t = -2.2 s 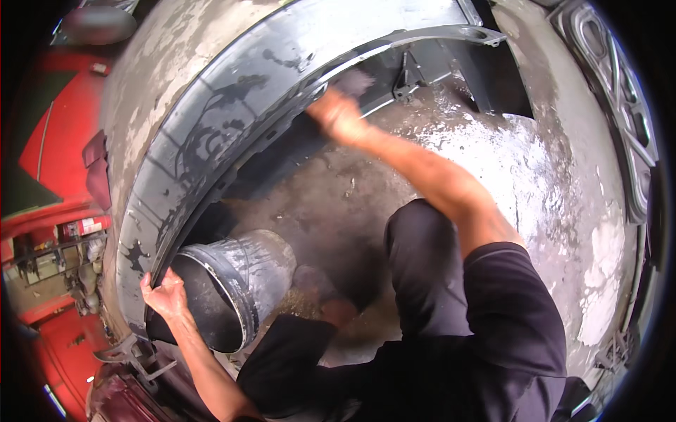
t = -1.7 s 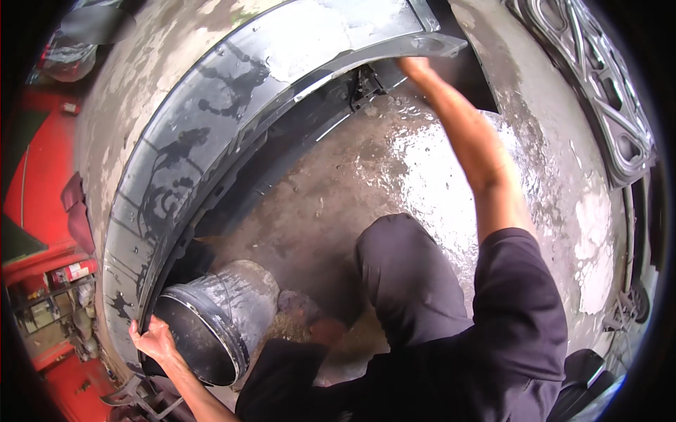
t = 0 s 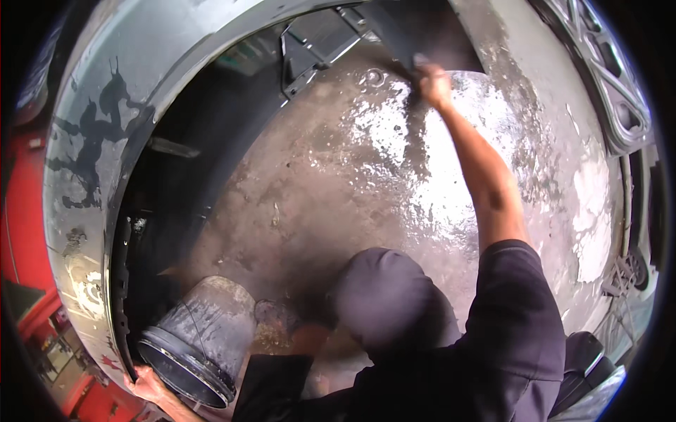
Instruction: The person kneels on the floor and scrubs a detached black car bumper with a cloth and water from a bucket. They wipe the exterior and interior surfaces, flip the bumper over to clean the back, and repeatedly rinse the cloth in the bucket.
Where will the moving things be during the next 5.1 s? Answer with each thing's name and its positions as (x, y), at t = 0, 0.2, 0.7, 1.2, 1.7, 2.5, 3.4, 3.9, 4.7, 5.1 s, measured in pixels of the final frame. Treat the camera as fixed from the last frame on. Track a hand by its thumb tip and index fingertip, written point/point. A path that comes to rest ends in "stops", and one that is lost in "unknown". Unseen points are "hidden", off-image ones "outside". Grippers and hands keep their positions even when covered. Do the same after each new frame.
black car bumper: (148, 132) (142, 110) (152, 131) (151, 123) (173, 145) (130, 246) (127, 276) stops
dark wet cloth: (413, 72) (398, 66) (428, 82) (450, 85) (455, 73) (157, 193) (184, 281) (160, 395) (203, 362) (216, 351)
small low stool: hidden hidden hidden hidden hidden hidden hidden (302, 414) (292, 395) (292, 395)
left hand: (123, 373)/(119, 361) (117, 365)/(113, 351) (123, 371)/(120, 359) (123, 373)/(118, 358) (122, 361)/(122, 347) (109, 321)/(110, 313) (121, 305)/(127, 289) outside (211, 400)/(208, 392) (203, 392)/(199, 383)
right hand: (425, 79)/(420, 67) (415, 74)/(415, 64) (435, 78)/(440, 79) (457, 71)/(460, 74) (471, 70)/(465, 64) (115, 151)/(125, 155) (161, 260)/(174, 263) (155, 395)/(155, 388) (211, 367)/(207, 362) (219, 359)/(224, 354)

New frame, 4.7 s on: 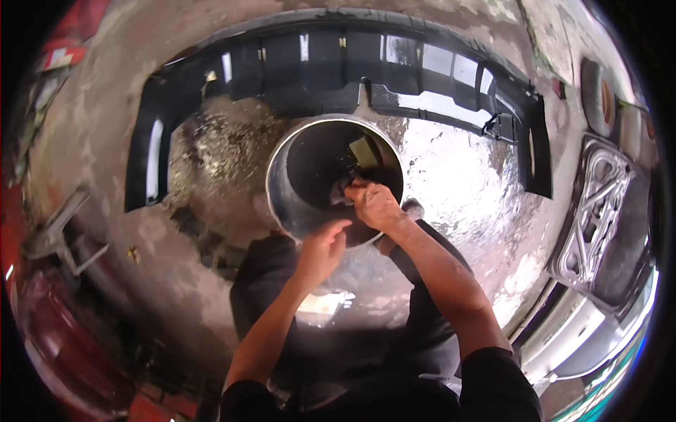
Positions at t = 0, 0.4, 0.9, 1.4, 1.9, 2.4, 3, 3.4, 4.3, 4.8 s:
black car bumper: (349, 63) (349, 63) (349, 63) (349, 63) (349, 63) (349, 63) (349, 63) (349, 63) (379, 63) (409, 91)
left hand: (340, 237)/(345, 225) (316, 225)/(320, 211) (313, 239)/(320, 227) (317, 280)/(322, 270) (295, 279)/(299, 265) (276, 213)/(278, 192) (254, 147)/(257, 132) (293, 23)/(293, 32) (318, 22)/(321, 7) (337, 11)/(342, 5)
right hand: (356, 200)/(352, 193) (339, 199)/(343, 196) (358, 226)/(357, 218) (335, 277)/(339, 269) (355, 265)/(351, 259) (326, 176)/(316, 156) (342, 201)/(339, 190) (357, 209)/(359, 211) (357, 218)/(362, 208) (354, 207)/(360, 209)

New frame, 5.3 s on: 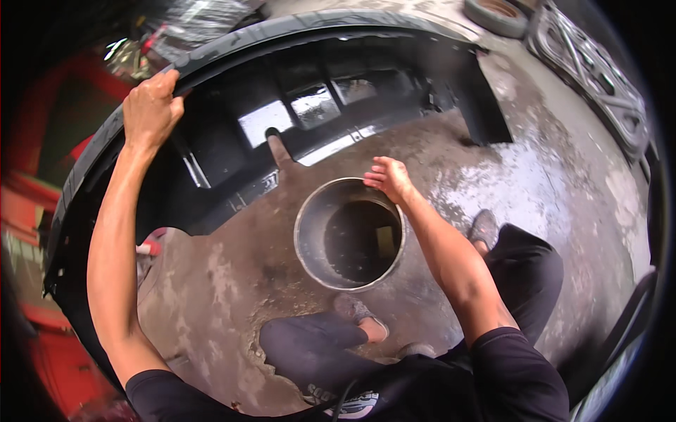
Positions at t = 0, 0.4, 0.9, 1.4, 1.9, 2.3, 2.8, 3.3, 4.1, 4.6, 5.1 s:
black car bumper: (254, 111) (161, 233) (303, 302) (347, 293) (309, 321) (311, 265) (290, 260) (238, 237) (246, 243) (253, 249) (263, 255)
left hand: (173, 97)/(170, 89) (146, 165)/(131, 162) (233, 200)/(222, 190) (244, 204)/(240, 196) (249, 194)/(234, 198) (271, 195)/(252, 203) (268, 197)/(256, 201) (275, 202)/(258, 211) (273, 199)/(261, 207) stops
right hand: (376, 161)/(373, 161) (383, 164)/(382, 162) (485, 203)/(479, 203) (480, 213)/(482, 217) (472, 220)/(476, 217) (498, 206)/(501, 195) (354, 266)/(347, 253) (376, 253)/(372, 241) (387, 253)/(385, 239) (368, 231)/(368, 218) (354, 219)/(356, 208)

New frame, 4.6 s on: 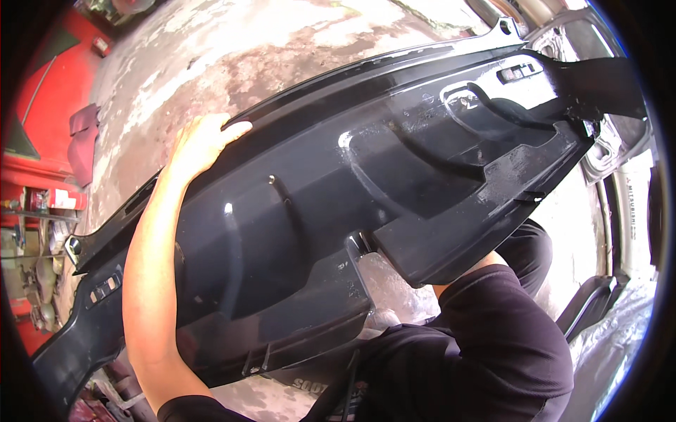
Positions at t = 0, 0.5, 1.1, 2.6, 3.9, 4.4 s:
black car bumper: (322, 200) (322, 198) (318, 199) (362, 156) (379, 179) (371, 174)
dark wet cloth: hidden hidden hidden (612, 165) (527, 80) (520, 107)
left hand: (248, 128)/(226, 137) (246, 129)/(222, 136) (250, 127)/(222, 137) (248, 129)/(213, 140) (245, 148)/(212, 153) (240, 148)/(209, 154)
right hand: (358, 183)/(358, 168) (337, 168)/(339, 155) (381, 197)/(383, 181) (624, 166)/(618, 153) (511, 65)/(517, 65) (526, 109)/(526, 109)

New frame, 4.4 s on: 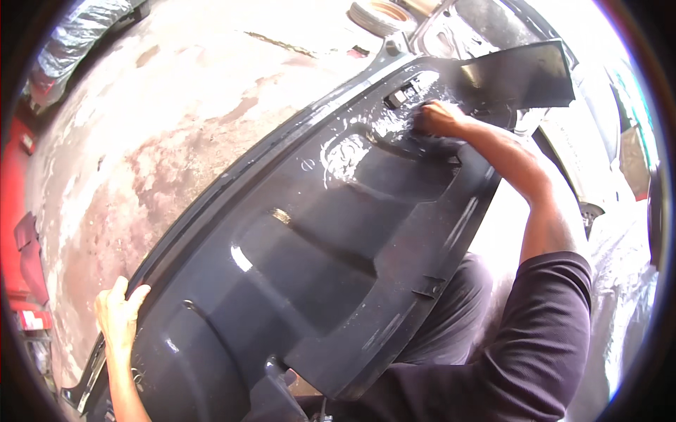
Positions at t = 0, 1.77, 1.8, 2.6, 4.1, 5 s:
black car bumper: (269, 269) (273, 265) (270, 265) (264, 270) (263, 265) (254, 285)
dark wet cloth: (419, 123) (410, 110) (405, 110) (390, 126) (357, 139) (365, 177)
right hand: (427, 123)/(427, 122) (419, 105)/(415, 87) (411, 107)/(409, 88) (398, 114)/(400, 108) (369, 140)/(367, 134) (388, 183)/(388, 178)

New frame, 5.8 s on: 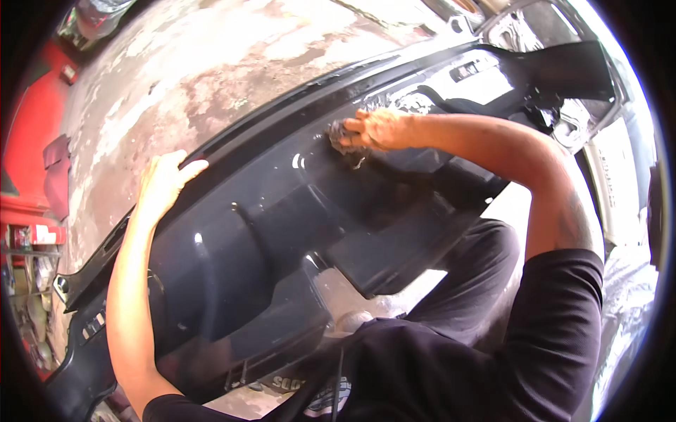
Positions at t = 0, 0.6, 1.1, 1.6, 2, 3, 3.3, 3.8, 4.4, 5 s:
black car bumper: (296, 200) (298, 201) (302, 192) (304, 189) (304, 188) (319, 184) (315, 185) (319, 186) (312, 186) (296, 197)
dark wet cloth: (343, 138) (358, 134) (369, 146) (421, 69) (399, 56) (459, 29) (457, 29) (453, 31) (418, 50) (388, 56)
right hand: (366, 144)/(342, 141) (379, 138)/(360, 129) (398, 147)/(378, 145) (429, 62)/(432, 62) (414, 69)/(412, 59) (468, 34)/(463, 27) (469, 36)/(466, 29) (464, 39)/(463, 23) (432, 62)/(430, 53) (406, 60)/(390, 52)

